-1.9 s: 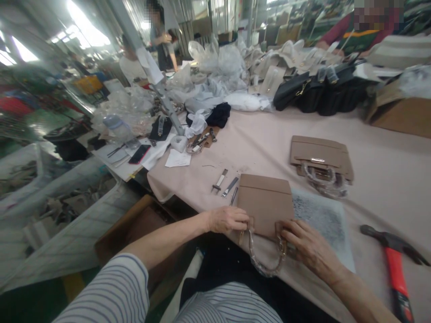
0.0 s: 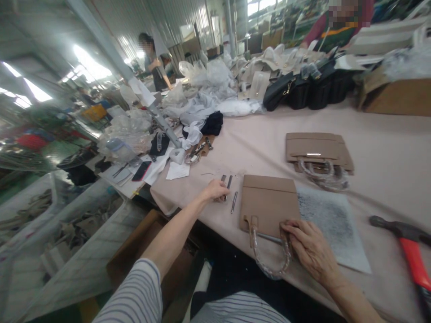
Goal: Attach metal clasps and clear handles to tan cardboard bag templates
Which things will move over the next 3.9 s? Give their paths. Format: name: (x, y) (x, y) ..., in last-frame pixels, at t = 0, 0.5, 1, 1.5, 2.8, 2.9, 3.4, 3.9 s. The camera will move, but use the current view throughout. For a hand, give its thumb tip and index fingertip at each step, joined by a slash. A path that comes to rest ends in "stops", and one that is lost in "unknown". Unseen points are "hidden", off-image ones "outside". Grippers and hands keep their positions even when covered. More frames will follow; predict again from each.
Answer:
flat metal chisel: (228, 185) (246, 199) (253, 206) (253, 206) (260, 212) stops
left hand: (229, 194)/(227, 194) (254, 208)/(249, 202) (260, 215)/(259, 209) (260, 212)/(260, 204) (266, 219)/(265, 218) stops

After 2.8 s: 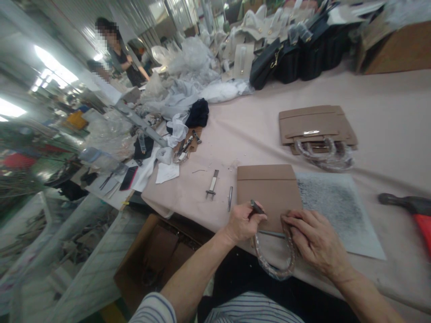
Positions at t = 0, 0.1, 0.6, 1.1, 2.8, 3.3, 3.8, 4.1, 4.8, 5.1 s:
red-handled claw hammer: (419, 217) (419, 217) (419, 217) (419, 217) hidden (364, 190) (395, 211) (417, 227) stops
flat metal chisel: (257, 208) (258, 208) (256, 207) (259, 208) (258, 220) (259, 217) (263, 216) (261, 213) (259, 210) (260, 209)

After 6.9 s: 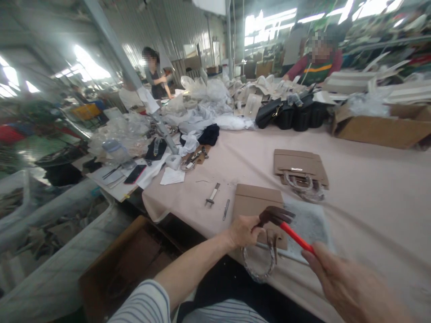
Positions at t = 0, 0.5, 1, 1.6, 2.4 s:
red-handled claw hammer: (290, 231) (327, 238) (362, 244) stops
flat metal chisel: (259, 224) (262, 222) (260, 225) (227, 188) (206, 192)
left hand: (262, 229)/(262, 227) (262, 230)/(263, 229) (263, 230)/(263, 229) (230, 187)/(230, 190) (229, 209)/(226, 208)

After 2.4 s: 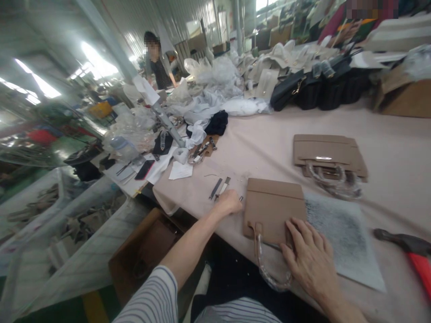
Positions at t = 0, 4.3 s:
tan bag panel with wrapped handle: (274, 212) (147, 264)

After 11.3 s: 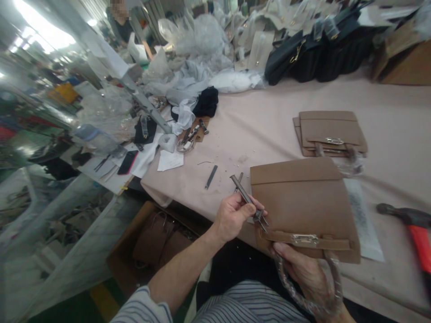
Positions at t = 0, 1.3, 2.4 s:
two-pronged metal punch: (249, 203) (247, 210) (255, 192)
left hand: (257, 205)/(258, 206) (254, 210)/(254, 212) (267, 199)/(265, 199)
right hand: (276, 238)/(277, 228) (276, 243)/(271, 236) (277, 229)/(275, 230)

